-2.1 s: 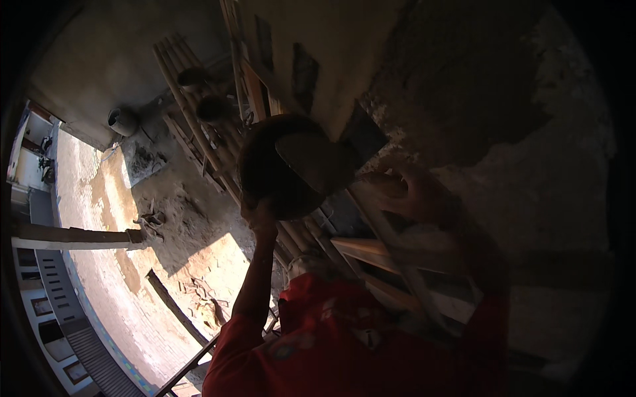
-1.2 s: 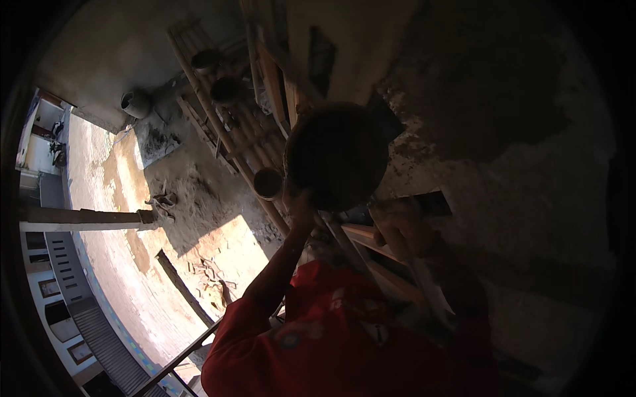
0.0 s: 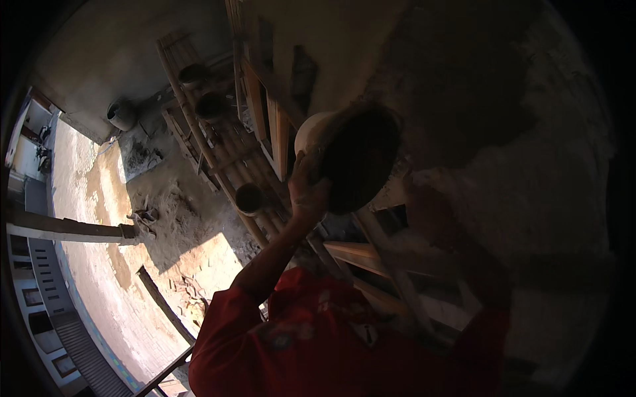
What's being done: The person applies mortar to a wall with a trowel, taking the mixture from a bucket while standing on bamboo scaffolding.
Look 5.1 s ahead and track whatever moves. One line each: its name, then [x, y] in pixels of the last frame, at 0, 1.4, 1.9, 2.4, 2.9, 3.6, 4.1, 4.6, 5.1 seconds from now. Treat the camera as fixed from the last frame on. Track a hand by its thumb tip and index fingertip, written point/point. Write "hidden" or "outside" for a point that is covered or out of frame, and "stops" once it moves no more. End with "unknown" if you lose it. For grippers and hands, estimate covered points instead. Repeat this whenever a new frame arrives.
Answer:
dark mortar bucket with wire handle: [350, 157] [358, 150] [359, 153] [364, 145] [356, 132] [351, 138] [324, 137] [251, 197] [267, 191]
metal masonry trowel: hidden hidden hidden hidden hidden [355, 178] [336, 171] [380, 208] hidden
left hand: [322, 182]/[311, 152] [331, 175]/[326, 140] [328, 181]/[323, 146] [333, 174]/[332, 139] [323, 167]/[313, 130] [326, 156]/[312, 134] [297, 160]/[285, 148] [236, 214]/[224, 204] [248, 215]/[243, 206]
right hand: [412, 203]/[410, 186] [389, 191]/[387, 184] [389, 197]/[385, 188] [407, 164]/[405, 155] [420, 152]/[421, 141] [374, 191]/[366, 183] [369, 190]/[367, 175] [393, 213]/[381, 192] [454, 191]/[452, 180]

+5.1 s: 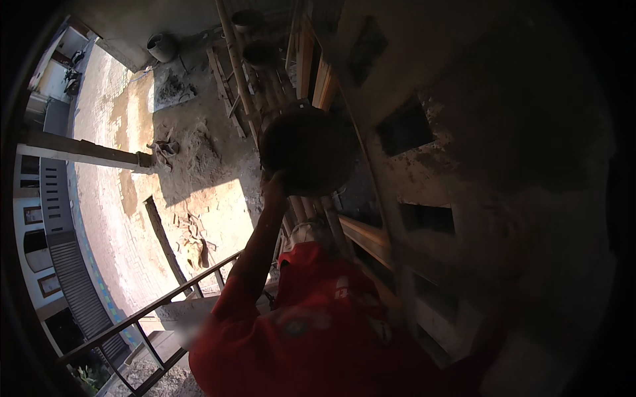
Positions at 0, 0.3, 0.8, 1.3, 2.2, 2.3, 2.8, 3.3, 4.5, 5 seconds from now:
dark mortar bucket with wire handle: [308, 152] [320, 165] [269, 199] [247, 231] [164, 55] [180, 55] [207, 63] [207, 63] hidden hidden
left hand: [283, 172]/[278, 161] [308, 186]/[307, 182] [270, 223]/[265, 217] [261, 246]/[255, 247] [217, 113]/[203, 101] [238, 154]/[227, 145] [230, 191]/[220, 190] [230, 185]/[222, 182] [261, 79]/[255, 79] [259, 84]/[254, 82]
right hand: [500, 216]/[499, 203] [437, 234]/[438, 227] [397, 257]/[399, 253] [388, 264]/[390, 259] [368, 220]/[367, 218] [369, 232]/[370, 227] [362, 232]/[365, 228] [371, 202]/[374, 200] [253, 96]/[255, 97] [250, 102]/[252, 100]

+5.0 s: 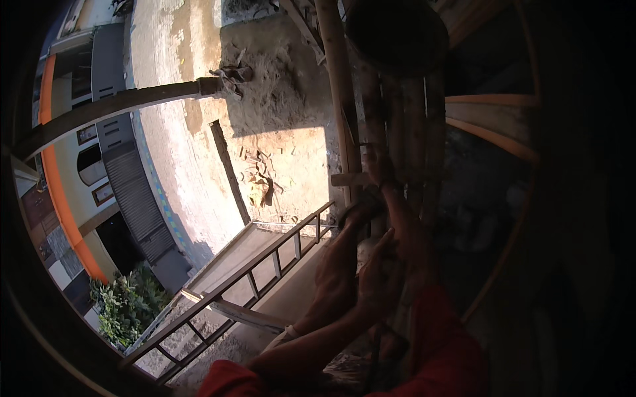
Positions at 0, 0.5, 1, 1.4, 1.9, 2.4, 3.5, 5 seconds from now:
metal masonry trowel: [371, 129] [384, 118] [392, 127] hidden hidden hidden hidden hidden
left hand: [398, 264]/[388, 232] [409, 265]/[396, 234] [407, 264]/[395, 235] [411, 258]/[401, 230] [410, 263]/[397, 237] [413, 261]/[402, 236] [408, 266]/[402, 235] [345, 45]/[339, 43]
right hand: [366, 154]/[370, 146] [382, 141]/[385, 139] [389, 149]/[396, 146] [396, 153]/[403, 150] [389, 141]/[400, 135] [401, 140]/[415, 132] [427, 147]/[444, 136] [418, 320]/[424, 314]

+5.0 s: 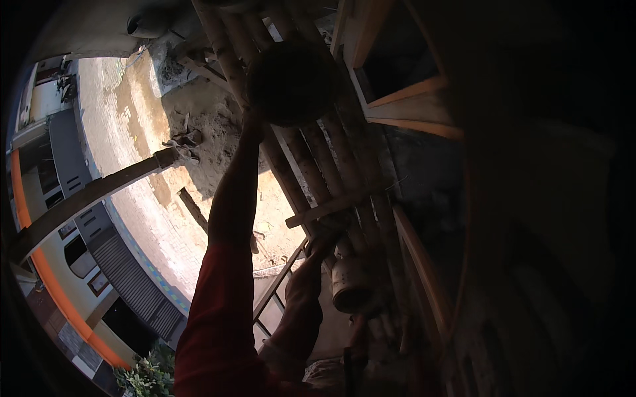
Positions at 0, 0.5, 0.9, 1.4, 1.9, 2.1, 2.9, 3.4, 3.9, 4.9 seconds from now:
dark mortar bucket with wire handle: [293, 83] [343, 108] [440, 340] outside outside [443, 394] outside [436, 386] [428, 394] [412, 392]
left hand: [259, 106]/[254, 104] [352, 118]/[351, 104] [409, 332]/[418, 322] outside/[436, 395] [449, 393]/[445, 395] [455, 395]/[451, 396] outside [455, 395]/[456, 388] outside [406, 390]/[407, 385]
right hand: [405, 318]/[411, 311] [383, 375]/[387, 369] [399, 394]/outside outside outside outside outside outside outside outside

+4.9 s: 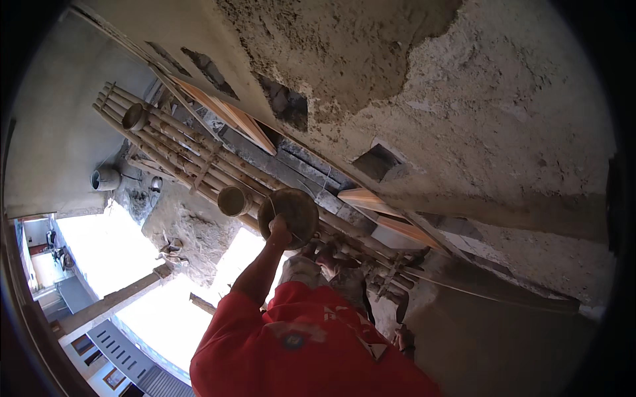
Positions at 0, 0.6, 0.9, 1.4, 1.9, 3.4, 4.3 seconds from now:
metal masonry trowel: [401, 313] [406, 313] [392, 276] [370, 225] [362, 215] [368, 222] [371, 225]
white paint pail with blue lettering: [235, 200] [235, 200] [235, 200] [235, 200] [235, 200] [259, 214] [266, 217]
left hand: [289, 224]/[286, 219] [294, 226]/[289, 223] [298, 227]/[291, 223] [276, 235]/[278, 235] [260, 222]/[256, 223] [242, 210]/[239, 204] [249, 212]/[250, 203]
right hand: [396, 329]/[397, 330] [409, 320]/[407, 325] [417, 289]/[419, 293] [382, 236]/[384, 234] [372, 227]/[374, 223] [373, 230]/[375, 228] [378, 236]/[380, 234]

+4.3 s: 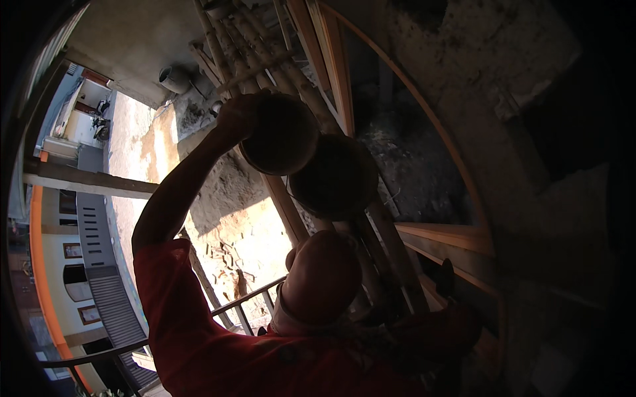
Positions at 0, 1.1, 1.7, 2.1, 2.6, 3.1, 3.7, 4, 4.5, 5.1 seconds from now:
metal masonry trowel: [446, 280] [439, 254] [444, 227] [427, 216] [356, 152] hidden hidden hidden hidden [357, 203]
dark mortar bucket with wire handle: [334, 177] [334, 177] [334, 177] [334, 177] [334, 177] [327, 181] [332, 176] [341, 179] [352, 182] [343, 181]
white paint pail with blue lettering: [279, 134] [258, 118] [273, 112] [267, 118] stops
left hand: [256, 107]/[268, 93] [233, 97]/[233, 99] [256, 108]/[252, 110] [245, 119]/[240, 120] [257, 140]/[239, 143] [311, 206]/[311, 195] [310, 190]/[309, 173] [317, 190]/[312, 175] [327, 189]/[325, 173] [314, 193]/[314, 175]
right hand: [449, 305]/[451, 302] [453, 291]/[454, 289] [462, 264]/[464, 255] [443, 249]/[444, 236] [383, 173]/[379, 158] [340, 159]/[342, 159] [350, 187]/[351, 183] [362, 149]/[358, 138] [386, 182]/[383, 177] [368, 224]/[366, 221]

